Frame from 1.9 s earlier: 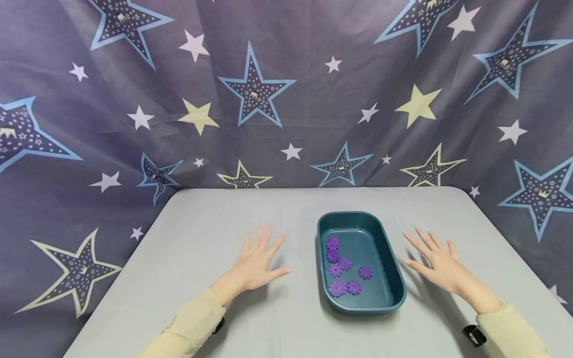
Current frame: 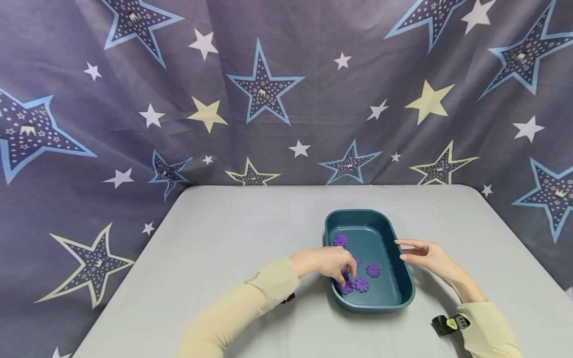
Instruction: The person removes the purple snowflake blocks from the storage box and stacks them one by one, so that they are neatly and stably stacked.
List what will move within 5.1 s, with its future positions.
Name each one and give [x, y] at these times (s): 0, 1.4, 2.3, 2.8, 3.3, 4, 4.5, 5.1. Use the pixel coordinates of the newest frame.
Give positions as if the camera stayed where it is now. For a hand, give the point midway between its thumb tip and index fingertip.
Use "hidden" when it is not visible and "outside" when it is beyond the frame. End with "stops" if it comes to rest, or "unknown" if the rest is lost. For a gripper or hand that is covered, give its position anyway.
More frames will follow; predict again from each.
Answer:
purple snowflake block: [347, 285] [350, 284] [351, 278] [338, 261] [318, 251] [295, 252] [288, 256] [286, 257]
left hand: [342, 282] [340, 286] [348, 269] [334, 252] [313, 244] [290, 247] [282, 251] [281, 252]

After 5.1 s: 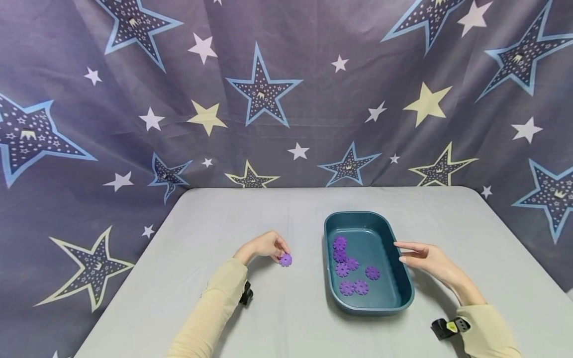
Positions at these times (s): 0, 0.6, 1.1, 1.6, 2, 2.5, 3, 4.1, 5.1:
left hand: [280, 255] [283, 255] [290, 245] [304, 244] [321, 248] [339, 260] [346, 269] [344, 285] [342, 286]

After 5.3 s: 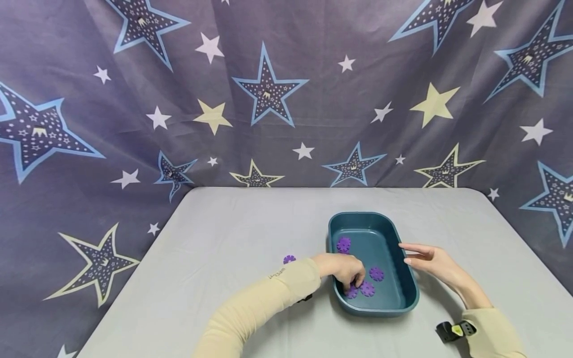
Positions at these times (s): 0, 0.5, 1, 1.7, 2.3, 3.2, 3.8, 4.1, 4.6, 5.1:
purple snowflake block: [351, 291] [351, 293] [351, 293] [353, 291] [356, 290] [353, 271] [332, 258] [320, 253] [302, 253] [293, 256]
left hand: [345, 288] [345, 289] [344, 292] [347, 288] [352, 284] [351, 264] [328, 250] [315, 246] [295, 247] [286, 249]

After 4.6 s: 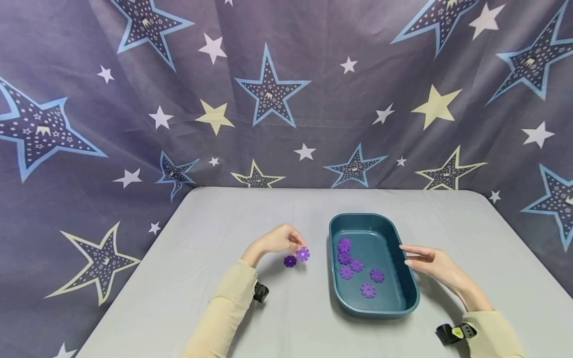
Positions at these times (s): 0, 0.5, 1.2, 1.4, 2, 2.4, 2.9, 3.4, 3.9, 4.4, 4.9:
purple snowflake block: [303, 254] [294, 257] [290, 260] stops
left hand: [296, 248] [287, 250] [285, 254] [284, 254] [286, 253] [284, 253] [294, 245] [314, 244] [334, 249] [351, 259] [363, 274]

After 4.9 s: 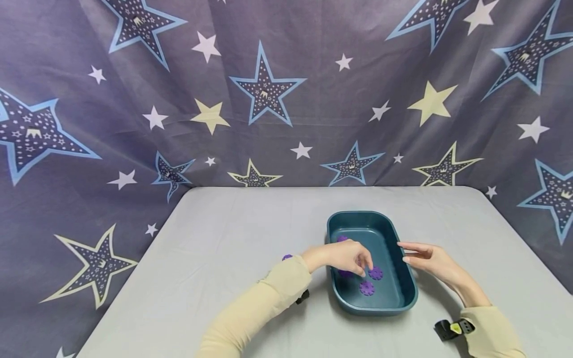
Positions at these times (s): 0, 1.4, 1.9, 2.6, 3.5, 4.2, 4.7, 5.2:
purple snowflake block: [367, 288] [368, 288] [368, 287] [367, 283] [367, 275] [355, 265] [339, 256] [320, 254]
left hand: [361, 272] [363, 287] [361, 288] [360, 286] [362, 272] [349, 263] [334, 255] [314, 250]

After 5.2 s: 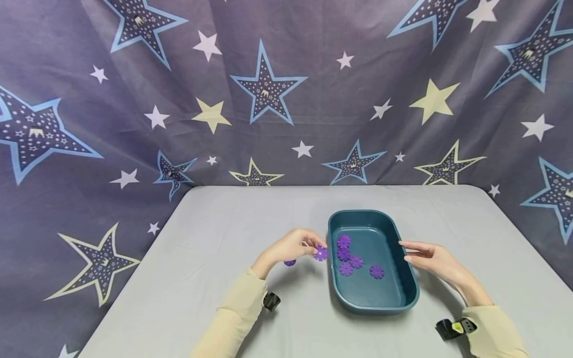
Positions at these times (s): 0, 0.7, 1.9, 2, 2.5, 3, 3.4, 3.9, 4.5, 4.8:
purple snowflake block: [321, 253] [296, 254] [289, 257] stops
left hand: [315, 249] [291, 250] [286, 252] [284, 252] [285, 252] [297, 245] [317, 243] [343, 251] [360, 259] [365, 264]

